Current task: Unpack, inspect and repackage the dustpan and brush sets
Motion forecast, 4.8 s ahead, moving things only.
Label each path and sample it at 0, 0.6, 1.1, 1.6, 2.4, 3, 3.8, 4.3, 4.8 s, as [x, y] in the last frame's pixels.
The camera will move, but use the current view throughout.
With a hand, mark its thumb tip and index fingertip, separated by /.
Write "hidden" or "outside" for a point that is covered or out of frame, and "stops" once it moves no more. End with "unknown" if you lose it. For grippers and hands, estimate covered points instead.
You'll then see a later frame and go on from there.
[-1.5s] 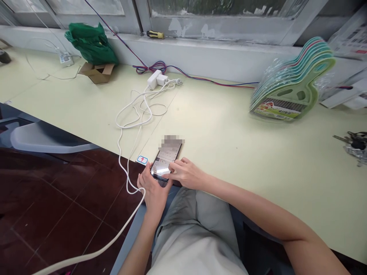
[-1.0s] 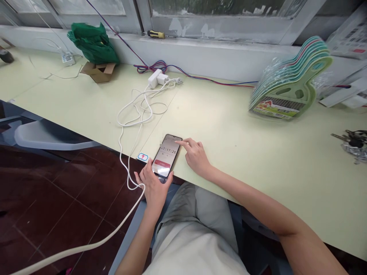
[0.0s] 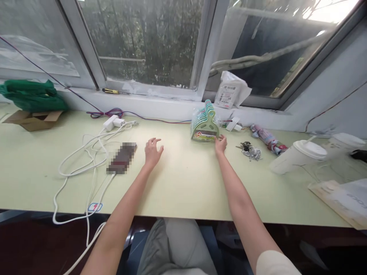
green dustpan: [206, 129] [190, 141] [177, 144] [183, 150] [183, 150] [186, 152] [188, 154] [193, 159] [188, 154]
green hand brush with grey bristles: [206, 131] [190, 141] [178, 145] [184, 151] [182, 152] [186, 153] [189, 156] [192, 160] [211, 154]
yellow-green label card: [205, 137] [190, 149] [180, 152] [189, 157] [201, 148] [238, 156] stops
clear plastic bag: [206, 130] [190, 140] [178, 146] [181, 146] [144, 134] stops
left hand: [161, 147]/[160, 141] [174, 144]/[175, 140] [171, 144]/[169, 141] [166, 141]/[168, 144] [174, 147]/[173, 145] [176, 147]/[177, 146] [181, 150]/[181, 147] [186, 152]/[186, 150] [176, 147]/[179, 146]
right hand: [216, 138]/[221, 136] [205, 140]/[205, 143] [185, 154]/[184, 160] [192, 154]/[196, 150] [203, 147]/[203, 154] [212, 146]/[212, 146] [195, 154]/[196, 154] [196, 151]/[194, 152] [210, 144]/[205, 151]

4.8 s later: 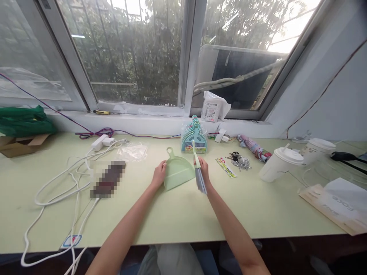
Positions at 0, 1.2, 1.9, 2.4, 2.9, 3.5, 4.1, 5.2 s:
green dustpan: [178, 170] [191, 180] [190, 180] [177, 164] [167, 162] [176, 166] [178, 164] [183, 163]
green hand brush with grey bristles: [198, 170] [190, 184] [190, 183] [178, 166] [168, 163] [176, 167] [178, 165] [184, 164]
yellow-green label card: [226, 167] [226, 167] [226, 167] [227, 169] [203, 168] [179, 169] [182, 168] [188, 165]
clear plastic bag: [133, 151] [133, 151] [133, 151] [133, 151] [133, 151] [133, 151] [133, 151] [157, 168]
left hand: [166, 165]/[169, 163] [179, 177]/[178, 182] [174, 174]/[179, 172] [173, 169]/[172, 164] [163, 164]/[161, 160] [174, 171]/[172, 164] [174, 169]/[174, 163] [164, 176]/[162, 165]
right hand: [198, 159]/[194, 166] [184, 176]/[185, 176] [184, 176]/[184, 174] [218, 164]/[220, 156] [196, 169]/[200, 163] [174, 177]/[174, 165] [183, 170]/[186, 166] [188, 167]/[191, 164]

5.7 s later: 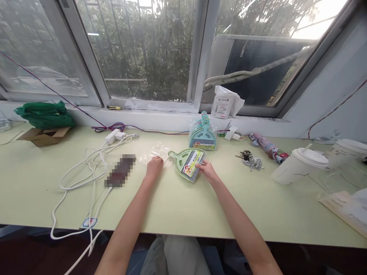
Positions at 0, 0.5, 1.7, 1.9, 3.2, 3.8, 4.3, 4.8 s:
green dustpan: [188, 163] [183, 164] [188, 153] [191, 150] [183, 160] [191, 156] [183, 152] [161, 129]
green hand brush with grey bristles: [189, 163] [184, 165] [189, 154] [192, 151] [183, 161] [191, 157] [183, 153] [162, 130]
yellow-green label card: [193, 163] [188, 166] [192, 160] [195, 157] [184, 165] [192, 163] [182, 159] [162, 135]
clear plastic bag: [156, 155] [159, 152] [184, 149] [190, 151] [183, 162] [191, 156] [183, 152] [162, 129]
left hand: [162, 161]/[164, 164] [164, 157]/[166, 157] [186, 164]/[187, 160] [186, 163]/[189, 158] [179, 168]/[181, 163] [185, 170]/[187, 164] [170, 158]/[166, 148] [153, 138]/[153, 135]
right hand: [195, 164]/[196, 161] [190, 166]/[191, 162] [193, 161]/[196, 158] [195, 160]/[198, 157] [196, 162]/[195, 161] [201, 162]/[205, 157] [192, 159]/[198, 156] [171, 136]/[172, 130]

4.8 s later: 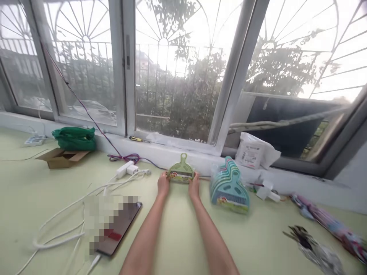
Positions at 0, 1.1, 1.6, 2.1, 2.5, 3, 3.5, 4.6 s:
green dustpan: [182, 170] [183, 163] [185, 165] stops
green hand brush with grey bristles: [182, 172] [183, 164] [185, 167] stops
yellow-green label card: [181, 177] [181, 168] [185, 172] stops
clear plastic bag: [182, 170] [183, 163] [185, 165] stops
left hand: [168, 178]/[170, 174] [171, 167]/[169, 163] [160, 205]/[163, 198] [97, 213]/[101, 203] [97, 211]/[101, 203] [100, 211]/[103, 203] [106, 205]/[106, 206] [92, 213]/[88, 213]
right hand: [190, 180]/[192, 172] [185, 174]/[184, 165] [158, 203]/[157, 194] [134, 215]/[130, 215] [138, 210]/[135, 208] [137, 210]/[133, 211] [134, 214]/[130, 215] [122, 231]/[116, 238]

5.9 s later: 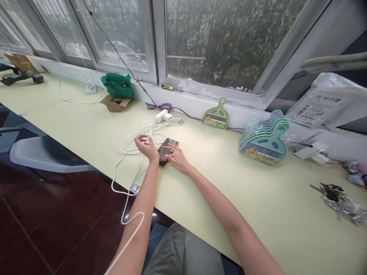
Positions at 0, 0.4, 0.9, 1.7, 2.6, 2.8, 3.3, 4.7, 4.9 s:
blue dustpan and brush set: [267, 146] [267, 146] [267, 146] [267, 146] [267, 146] [267, 146] [267, 146] [219, 144] [231, 146]
clear plastic bag: [267, 145] [267, 145] [267, 145] [267, 145] [267, 145] [267, 145] [267, 145] [219, 146] [231, 146]
left hand: [149, 137]/[145, 136] [148, 139]/[145, 138] [147, 142]/[143, 141] [149, 142]/[147, 140] [207, 148]/[212, 145] [207, 146]/[210, 144] [205, 143]/[208, 142] [211, 141]/[209, 136] [216, 145]/[217, 139]
right hand: [164, 155]/[161, 160] [163, 158]/[160, 162] [164, 157]/[161, 162] [179, 143]/[177, 142] [304, 172]/[305, 173] [306, 165]/[305, 165] [290, 156]/[289, 158] [232, 155]/[228, 158] [236, 155]/[241, 151]

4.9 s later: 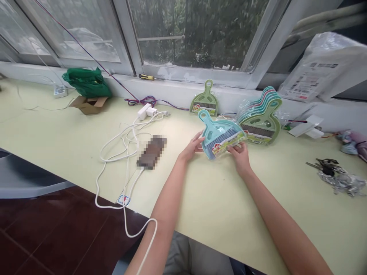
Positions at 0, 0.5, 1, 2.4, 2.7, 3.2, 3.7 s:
blue dustpan and brush set: [221, 136] [222, 139] [231, 138] [231, 137] [230, 137] [226, 141] [225, 141]
clear plastic bag: [221, 136] [218, 132] hidden [172, 115] stops
right hand: [227, 146]/[233, 139] [227, 147]/[232, 142] [237, 144]/[241, 142] [233, 145]/[238, 142] [233, 144]/[237, 142] [231, 145]/[235, 142] [231, 145]/[234, 143]

